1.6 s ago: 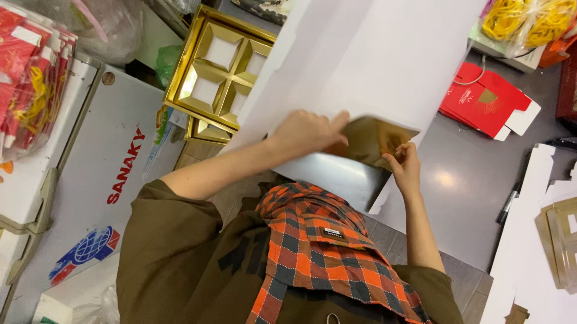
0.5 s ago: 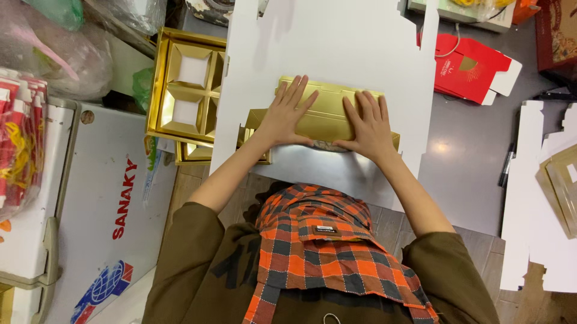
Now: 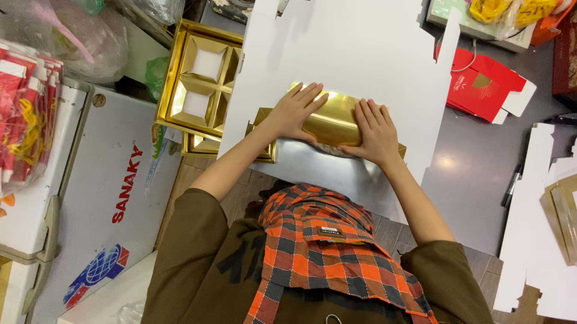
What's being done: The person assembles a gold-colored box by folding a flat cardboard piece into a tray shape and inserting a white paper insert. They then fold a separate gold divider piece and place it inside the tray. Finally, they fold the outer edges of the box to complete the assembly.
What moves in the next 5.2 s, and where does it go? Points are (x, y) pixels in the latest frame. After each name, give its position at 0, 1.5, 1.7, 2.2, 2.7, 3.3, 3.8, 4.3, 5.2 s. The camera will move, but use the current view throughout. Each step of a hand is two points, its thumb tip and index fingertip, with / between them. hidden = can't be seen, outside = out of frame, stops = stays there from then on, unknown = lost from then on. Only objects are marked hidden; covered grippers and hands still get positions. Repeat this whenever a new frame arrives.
white and gold cardboard box blank: (343, 67) (364, 77) (374, 81) (365, 75) (364, 75) (369, 76) (365, 82) stops
left hand: (315, 145)/(326, 94) (337, 153)/(340, 119) (348, 157)/(352, 122) (346, 146)/(356, 114) (349, 147)/(355, 118) (348, 146)/(350, 130) (335, 163)/(343, 149) (339, 164)/(344, 141) (334, 161)/(339, 154)
right hand: (339, 146)/(358, 104) (379, 158)/(374, 153) (388, 164)/(384, 160) (376, 147)/(385, 115) (379, 146)/(389, 124) (381, 148)/(385, 137) (363, 176)/(369, 154) (370, 169)/(378, 146) (377, 159)/(376, 150)

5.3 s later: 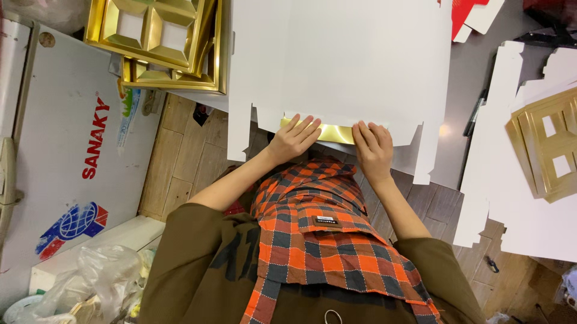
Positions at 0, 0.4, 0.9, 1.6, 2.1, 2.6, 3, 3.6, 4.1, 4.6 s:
white and gold cardboard box blank: (341, 50) (342, 49) (346, 35) (351, 31) (358, 24) (389, 41) (407, 63) (377, 80) (362, 83) (370, 59)
left hand: (313, 135)/(318, 128) (312, 128)/(319, 118) (321, 111)/(333, 95) (326, 99)/(325, 80) (343, 84)/(348, 45) (346, 95)/(358, 73) (365, 179)/(386, 154) (272, 116)/(300, 102) (270, 124)/(278, 98) (288, 81)/(282, 74)
right hand: (357, 133)/(356, 125) (359, 131)/(356, 119) (364, 112)/(361, 95) (362, 103)/(370, 85) (350, 90)/(363, 53) (350, 83)/(362, 63) (376, 92)/(376, 76) (412, 151)/(402, 122) (385, 161)/(394, 133) (415, 126)/(418, 129)

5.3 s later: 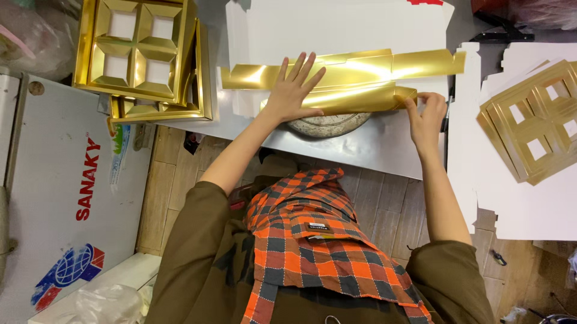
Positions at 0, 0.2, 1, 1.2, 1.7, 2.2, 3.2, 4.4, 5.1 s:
white and gold cardboard box blank: (341, 54) (337, 54) (343, 58) (344, 59) (339, 64) (337, 63) (337, 67) (333, 59) (333, 56)
left hand: (323, 114)/(325, 68) (319, 109)/(320, 68) (314, 113)/(314, 84) (313, 112)/(310, 90) (307, 134)/(303, 109) (307, 132)/(307, 110) (261, 101)/(252, 90) (302, 120)/(300, 108) (321, 101)/(308, 86)
right hand: (407, 99)/(419, 100) (388, 99)/(403, 90) (341, 116)/(355, 89) (343, 113)/(352, 94) (335, 136)/(344, 109) (340, 136)/(346, 108) (337, 132)/(342, 114) (342, 121)/(346, 110) (339, 108)/(357, 98)

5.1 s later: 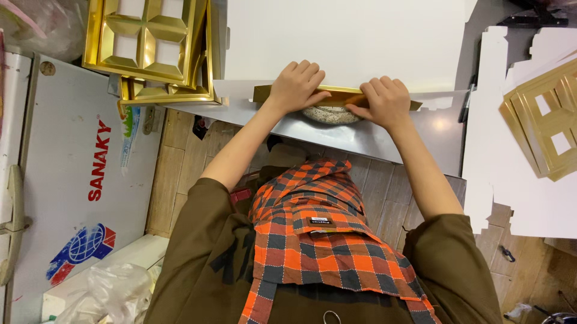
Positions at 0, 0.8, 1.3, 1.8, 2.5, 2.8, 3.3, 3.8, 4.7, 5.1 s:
white and gold cardboard box blank: (343, 47) (354, 70) (353, 63) (346, 40) (349, 32) (352, 32) (356, 37) (353, 43) (346, 48) (336, 48)
left hand: (328, 94)/(315, 78) (303, 83)/(295, 66) (262, 138)/(306, 111) (277, 103)/(280, 94) (313, 104)/(327, 51) (314, 101)/(324, 52) (311, 98)/(315, 81) (318, 101)/(325, 91) (315, 131)/(319, 109) (312, 136)/(318, 111)
right hand: (347, 102)/(366, 92) (405, 105)/(388, 93) (387, 155)/(375, 114) (383, 120)/(381, 107) (350, 112)/(365, 58) (354, 104)/(368, 59) (356, 100)/(361, 88) (352, 111)/(356, 96) (342, 138)/(351, 103) (344, 140)/(352, 104)

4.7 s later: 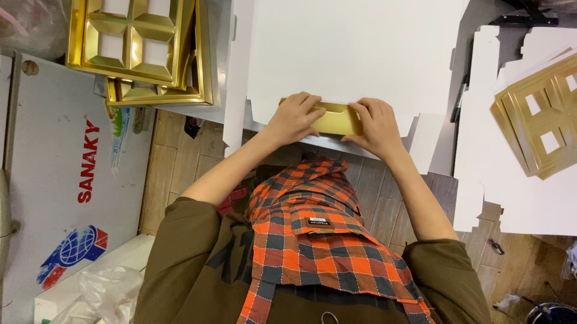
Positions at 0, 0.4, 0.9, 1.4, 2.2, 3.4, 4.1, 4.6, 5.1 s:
white and gold cardboard box blank: (347, 50) (337, 49) (337, 51) (338, 48) (345, 26) (346, 38) (339, 45) (338, 50) (353, 52)
left hand: (315, 133)/(320, 111) (311, 138)/(318, 114) (315, 139)/(315, 125) (312, 134)/(314, 121) (319, 112)/(318, 86) (326, 122)/(319, 93) (247, 78)/(230, 63) (226, 57)/(245, 60) (279, 74)/(270, 48)
right hand: (343, 140)/(352, 106) (344, 142)/(353, 107) (345, 139)/(350, 119) (345, 135)/(350, 118) (343, 106)/(357, 88) (342, 120)/(354, 111) (316, 143)/(325, 112) (310, 142)/(309, 122) (316, 124)/(322, 93)

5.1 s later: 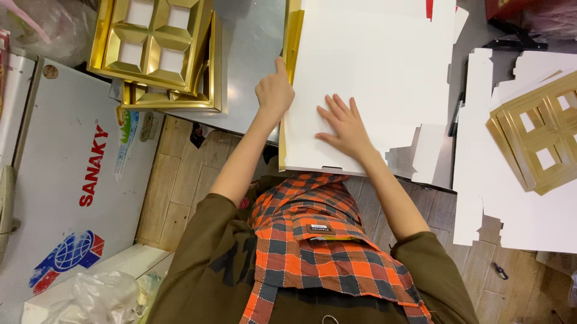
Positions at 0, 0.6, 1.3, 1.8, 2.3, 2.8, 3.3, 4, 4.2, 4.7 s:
white and gold cardboard box blank: (356, 65) (357, 75) (352, 75) (350, 73) (347, 70) (351, 66) (354, 56) (349, 56) (348, 57) (343, 61)
left hand: (284, 84)/(276, 59) (293, 86)/(285, 49) (295, 88)/(288, 52) (299, 82)/(299, 54) (259, 129)/(281, 112) (277, 116)/(279, 103) (311, 85)/(334, 64) (307, 97)/(341, 83) (309, 100)/(342, 89) (282, 105)/(277, 101)
right hand: (319, 133)/(326, 103) (463, 93)/(438, 87) (409, 104)/(427, 87) (399, 93)/(400, 65) (392, 158)/(384, 109) (384, 149)/(390, 119) (360, 96)/(361, 87) (355, 99)/(361, 101) (354, 99)/(359, 97) (344, 99)/(349, 99)

